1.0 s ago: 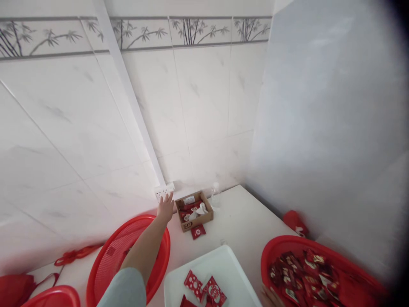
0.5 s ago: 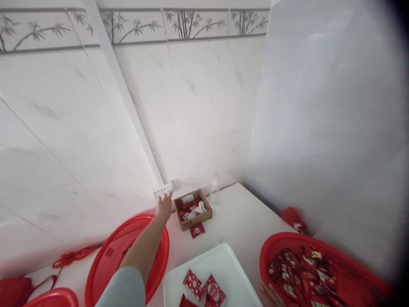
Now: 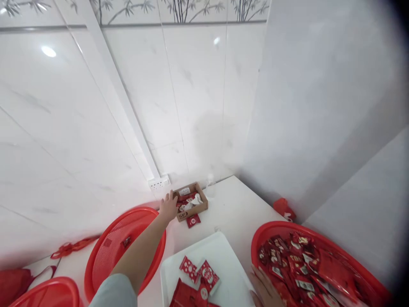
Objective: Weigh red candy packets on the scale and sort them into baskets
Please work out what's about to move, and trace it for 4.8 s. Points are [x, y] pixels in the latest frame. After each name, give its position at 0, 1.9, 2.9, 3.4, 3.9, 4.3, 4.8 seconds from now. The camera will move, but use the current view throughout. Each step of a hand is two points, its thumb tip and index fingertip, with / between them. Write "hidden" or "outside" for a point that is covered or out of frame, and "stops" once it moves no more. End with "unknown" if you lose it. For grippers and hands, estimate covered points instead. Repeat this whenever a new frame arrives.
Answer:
red mesh basket: [48, 295] outside [114, 266] [115, 262] stops
large plain red candy packet: [183, 295] [183, 295] [183, 295] [183, 295] [183, 295] [189, 295] [196, 296]
left hand: [176, 207]/[177, 197] outside [117, 267]/[129, 242] [164, 198]/[173, 186] [192, 241]/[193, 220] outside/[202, 280] [208, 303]/[198, 279]

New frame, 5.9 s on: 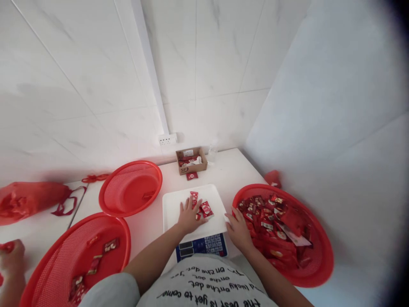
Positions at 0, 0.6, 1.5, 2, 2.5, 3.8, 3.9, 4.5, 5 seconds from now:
left hand: [207, 222]/[201, 201] [198, 213]/[197, 205] [212, 215]/[209, 201] [201, 215]/[202, 210] [157, 188]/[152, 181] unknown
right hand: [229, 223]/[224, 215] [229, 223]/[225, 215] [229, 222]/[224, 215] [228, 223]/[225, 216] [228, 223]/[224, 216] [230, 222]/[227, 212] [235, 216]/[234, 209] [250, 213]/[254, 201] [254, 219]/[259, 209]

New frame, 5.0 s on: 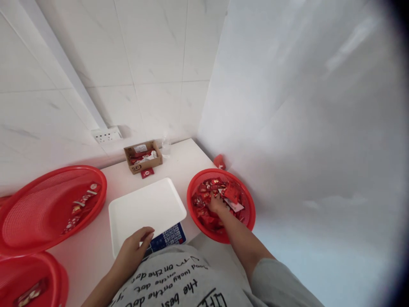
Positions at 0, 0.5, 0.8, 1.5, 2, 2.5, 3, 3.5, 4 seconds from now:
red candy packet with white label: hidden hidden hidden [178, 199] [144, 202] stops
red candy packet with gold label: hidden hidden hidden [183, 196] [172, 209] [167, 205] stops
left hand: [152, 234]/[155, 234] [156, 232]/[159, 232] [153, 234]/[155, 233] [148, 235]/[151, 233] [151, 237]/[155, 223] [117, 199]/[120, 188] [136, 227]/[122, 217] [118, 233]/[121, 235] [122, 222]/[126, 221]

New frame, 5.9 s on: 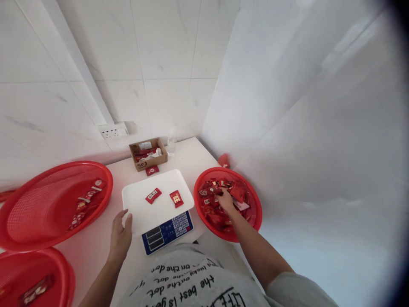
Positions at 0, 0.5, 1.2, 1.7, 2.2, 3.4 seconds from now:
dark red candy packet: hidden [165, 200] [164, 200] [160, 209] [158, 211] [156, 214]
left hand: [130, 215]/[129, 210] [136, 219]/[134, 212] [165, 210]/[166, 197] [159, 222]/[158, 207] [149, 229]/[146, 216] [154, 216]/[151, 203]
right hand: [217, 195]/[214, 187] [180, 198]/[178, 188] [199, 203]/[198, 195] [204, 202]/[203, 196] unknown

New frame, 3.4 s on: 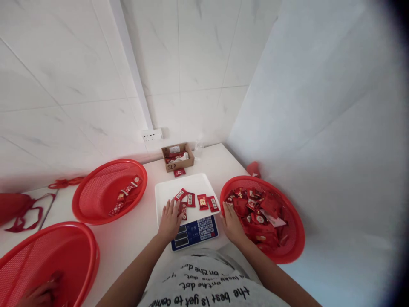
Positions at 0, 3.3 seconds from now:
dark red candy packet: [183, 211] [182, 192]
left hand: [181, 213]/[179, 201] [143, 202]/[137, 188]

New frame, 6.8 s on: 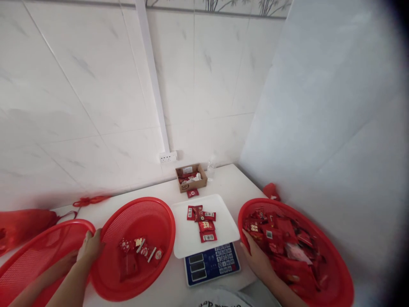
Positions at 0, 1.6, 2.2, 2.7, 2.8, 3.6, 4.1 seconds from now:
red mesh basket: [42, 266] [134, 213] stops
red candy packet with white label: [192, 213] [192, 213] [192, 213] [177, 216] [174, 216] [148, 221] [147, 226]
dark red candy packet: [199, 213] [199, 213] [199, 213] [201, 215] [202, 216] [177, 211] [160, 209]
left hand: [101, 239]/[101, 231] [96, 259]/[113, 245] [158, 221]/[156, 214] [206, 216]/[204, 207] [203, 216]/[203, 209] [168, 205]/[165, 199] [219, 240]/[216, 222]

